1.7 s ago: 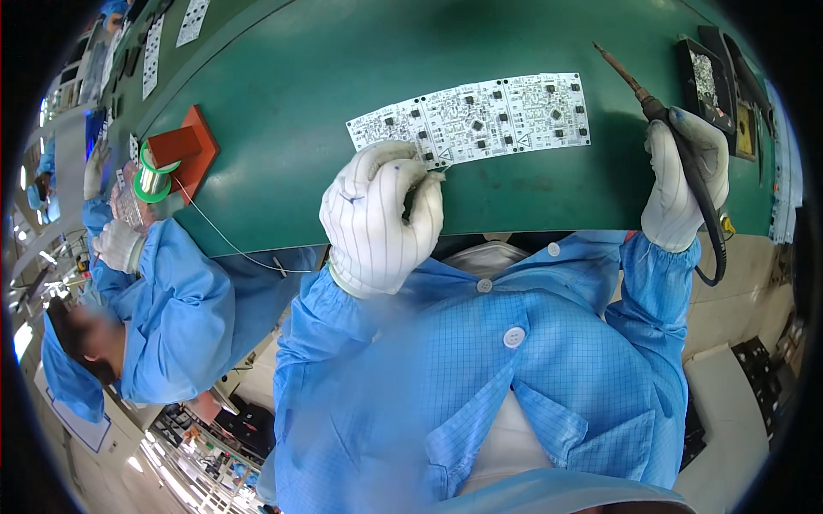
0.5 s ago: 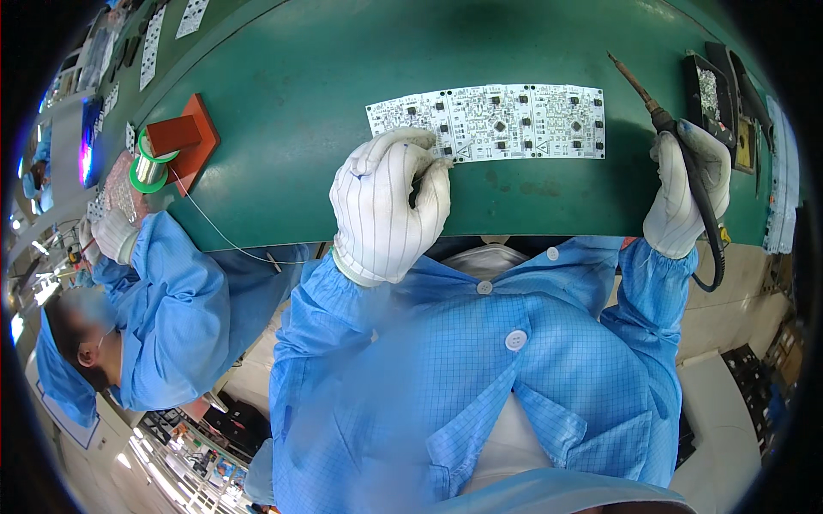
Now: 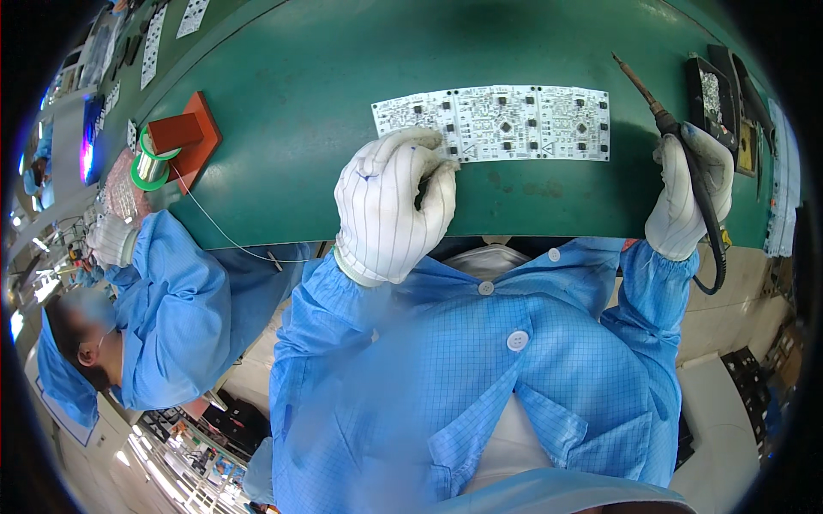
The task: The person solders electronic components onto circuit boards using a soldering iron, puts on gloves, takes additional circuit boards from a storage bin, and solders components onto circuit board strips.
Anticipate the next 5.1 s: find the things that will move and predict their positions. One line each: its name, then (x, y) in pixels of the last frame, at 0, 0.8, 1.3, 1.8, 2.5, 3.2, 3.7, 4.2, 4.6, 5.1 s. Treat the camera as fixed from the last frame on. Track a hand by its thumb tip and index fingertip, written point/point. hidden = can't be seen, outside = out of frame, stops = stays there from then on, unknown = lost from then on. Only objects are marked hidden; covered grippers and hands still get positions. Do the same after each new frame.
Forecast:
three-section circuit board panel, white with yellow back: (495, 122) (527, 127) (524, 129) (539, 130) (556, 107) (581, 89) (589, 101) (578, 88) (579, 81) (596, 84)
black-handled soldering iron: (676, 136) (678, 137) (680, 136) (684, 134) (714, 148) (706, 137) (703, 136) (709, 137) (712, 138) (726, 144)
thin solder wire: (244, 249) (242, 249) (239, 250) (241, 256) (216, 254) (214, 250) (219, 250) stops
left hand: (441, 170)/(435, 165) (419, 158)/(412, 161) (403, 150)/(399, 152) (411, 143)/(405, 140) (380, 87)/(374, 93) (385, 68)/(393, 64) (387, 81)/(390, 78) (396, 61)/(387, 63) (407, 57)/(391, 60) (420, 68)/(383, 65)
right hand: (674, 141)/(682, 130) (674, 141)/(682, 127) (674, 140)/(684, 127) (679, 136)/(690, 120) (687, 145)/(706, 128) (689, 128)/(701, 109) (686, 129)/(696, 109) (691, 134)/(703, 113) (687, 137)/(709, 117) (693, 151)/(726, 134)

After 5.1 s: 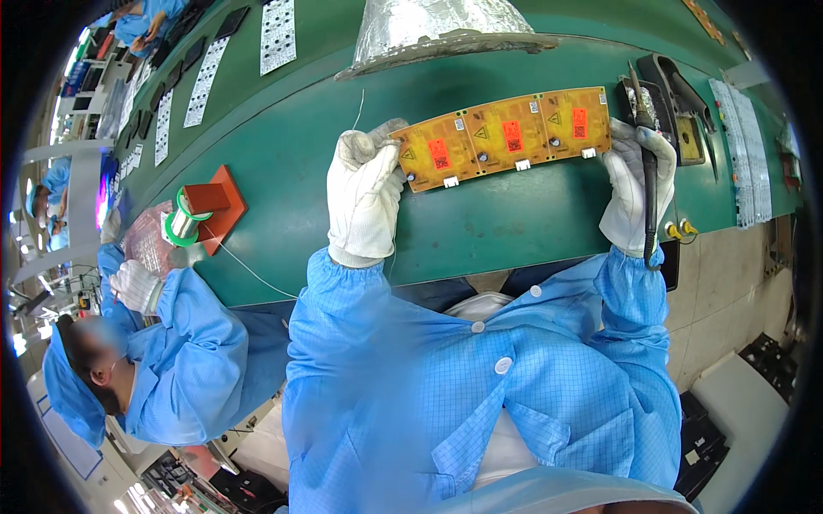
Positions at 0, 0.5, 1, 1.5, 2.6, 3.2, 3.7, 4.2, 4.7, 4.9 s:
three-section circuit board panel, white with yellow back: (504, 135) (510, 131) (502, 149) (277, 90) outside hidden hidden hidden hidden hidden
black-handled soldering iron: (646, 139) (649, 138) (633, 153) (634, 154) (712, 122) (689, 96) stops
thin solder wire: (260, 279) (266, 276) (257, 286) (232, 269) (244, 227) (319, 130) (520, 179) hidden hidden hidden
black plastic storage bin: (670, 267) (670, 267) (670, 267) (670, 267) (670, 267) (641, 261) (625, 243) stops
pink bubble wrap sheet: hidden hidden hidden hidden (614, 236) (614, 236) (614, 236) (614, 236) (613, 233) (644, 222)
left hand: (394, 149)/(369, 149) (394, 143)/(373, 141) (397, 142)/(395, 142) (256, 141)/(252, 134) (336, 41)/(320, 48) (293, 55)/(289, 53) (520, 206)/(493, 203) (570, 168)/(554, 166) (544, 174)/(517, 155) (526, 169)/(495, 147)
right hand: (614, 157)/(639, 130) (615, 157)/(639, 131) (612, 149)/(618, 134) (616, 144)/(614, 131) (722, 121)/(715, 118) (651, 294)/(641, 289) (584, 302)/(581, 305) (573, 255)/(577, 251) (585, 236)/(584, 239) (657, 247)/(659, 250)

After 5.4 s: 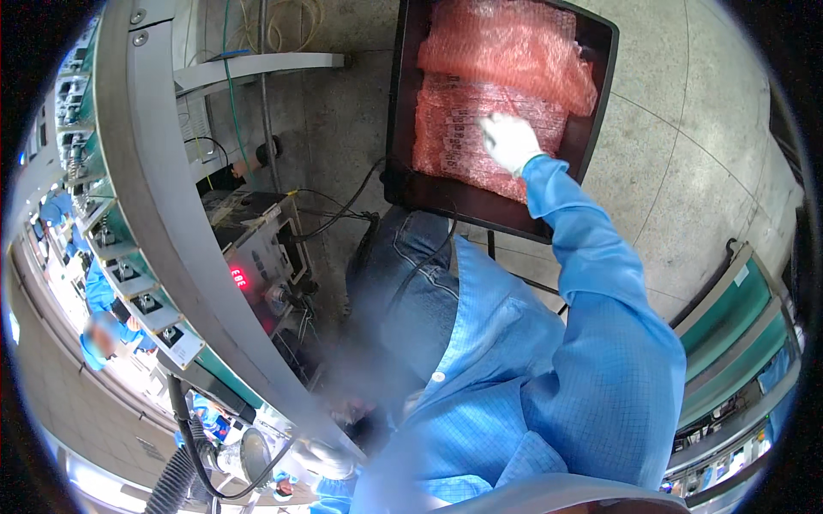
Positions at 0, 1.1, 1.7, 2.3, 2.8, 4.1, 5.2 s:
thin solder wire: hidden hidden hidden (323, 480) (371, 482) (361, 455) (337, 471)
long narrow white circuit board strip: hidden hidden (488, 84) (512, 156) (308, 467) (294, 408) (287, 400)
left hand: (320, 437)/(306, 442) (310, 423)/(295, 423) (318, 437)/(304, 434) (303, 423)/(303, 422) (307, 429)/(307, 418) (298, 418)/(298, 414) (294, 417)/(296, 422)
right hand: (481, 131)/(475, 117) (488, 95)/(495, 84) (498, 89)/(494, 85) (550, 206)/(537, 157) (371, 503)/(343, 506) (297, 413)/(289, 414) (293, 411)/(280, 407)

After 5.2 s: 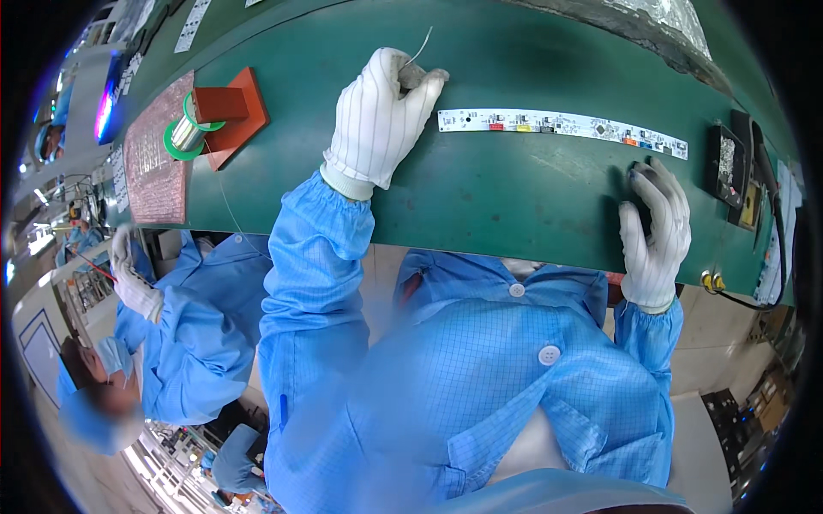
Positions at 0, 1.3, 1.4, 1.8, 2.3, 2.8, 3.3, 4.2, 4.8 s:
black-handled soldering iron: (757, 144) (757, 144) (757, 144) (785, 256) (626, 225) (614, 214) (646, 233) (773, 303) (775, 260)
thin solder wire: (234, 221) (386, 107) (385, 119) (282, 228) (284, 226) (278, 227) (294, 250) (396, 341) (483, 386)
long narrow white circuit board strip: (566, 123) (552, 137) (557, 141) stops
left hand: (444, 80)/(408, 76) (404, 141)/(378, 126) (396, 139)/(375, 133) (484, 163)/(485, 150) (531, 159)/(537, 147) (533, 151)/(539, 138) (571, 163)/(574, 153) (636, 226)/(650, 221) (691, 251)/(702, 249)
right hand: (630, 206)/(638, 178) (763, 239)/(780, 230) (767, 236)/(782, 221) (775, 267)/(788, 258) (622, 234)/(642, 228) (609, 226)/(623, 217) (636, 244)/(653, 237) (770, 302)/(774, 291) (786, 274)/(781, 253)

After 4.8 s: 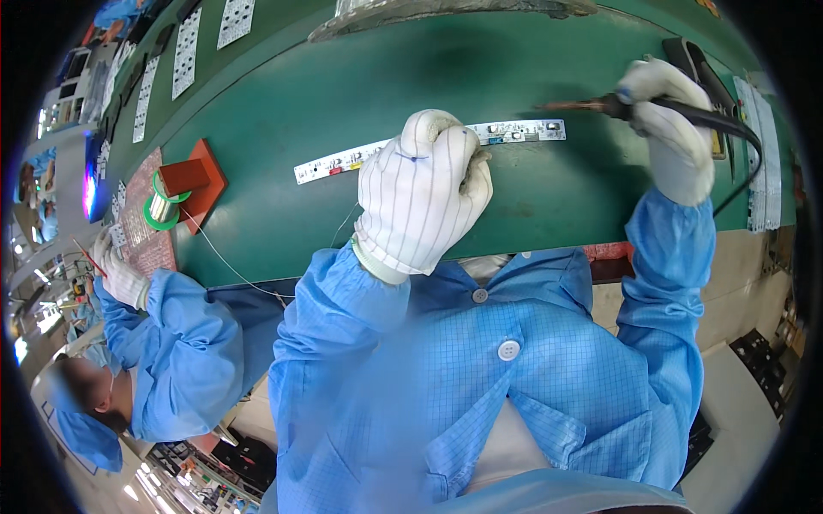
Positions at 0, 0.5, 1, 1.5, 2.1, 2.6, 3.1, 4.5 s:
black-handled soldering iron: (624, 107) (657, 125) (593, 85) (544, 82) (501, 74) (478, 61) (601, 84) (549, 75)
thin solder wire: (234, 271) (216, 304) (211, 294) (213, 248) (201, 230) (201, 213) (195, 214) (177, 230)
long narrow white circuit board strip: (473, 134) (473, 134) (473, 134) (473, 134) (473, 134) (473, 134) (473, 134) (436, 102)
left hand: (471, 155)/(467, 145) (497, 164)/(488, 150) (442, 144)/(434, 135) (417, 131)/(411, 120) (398, 119)/(387, 111) (379, 110)/(369, 101) (322, 112)/(315, 107) (243, 133)/(247, 135)
right hand: (652, 110)/(635, 96) (671, 128)/(658, 116) (607, 75)/(601, 71) (558, 73)/(553, 67) (513, 68)/(509, 60) (487, 57)/(483, 50) (605, 93)/(616, 82) (515, 71)/(534, 56)

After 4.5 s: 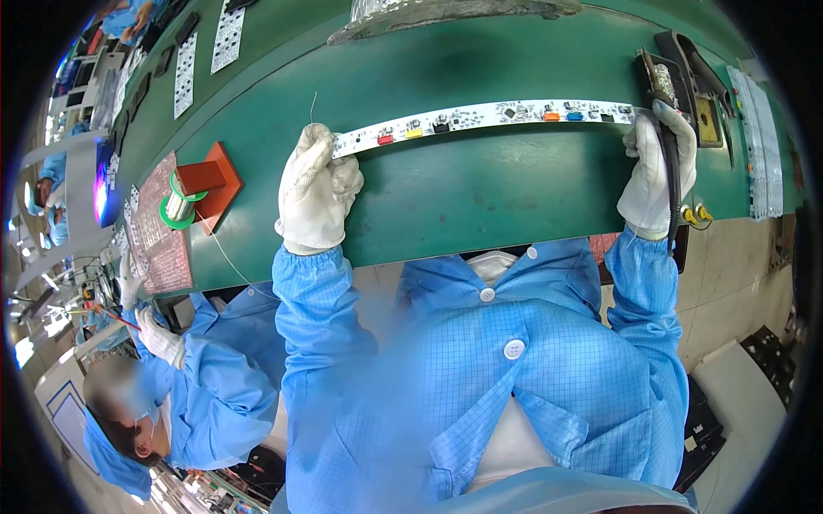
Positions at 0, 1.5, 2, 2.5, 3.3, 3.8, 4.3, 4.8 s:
black-handled soldering iron: (665, 128) (672, 131) (673, 127) (676, 125) (696, 135) (728, 166) (757, 201) (729, 162)
thin solder wire: (229, 261) (237, 269) (239, 271) (238, 274) (232, 296) (249, 346) (244, 367) (234, 329)
long narrow white circuit board strip: (486, 116) (472, 121) (472, 119) (476, 119) (519, 113) (555, 115) (558, 128) (538, 130)
left hand: (324, 138)/(327, 142) (307, 152)/(299, 144) (316, 159)/(295, 150) (322, 164)/(296, 155) (343, 167)/(311, 152) (381, 193)/(339, 176) (373, 232)/(330, 215) (359, 196)/(315, 193)
right hand: (641, 120)/(652, 105) (652, 137)/(668, 114) (650, 140)/(670, 116) (653, 141)/(672, 117) (677, 143)/(696, 120) unknown

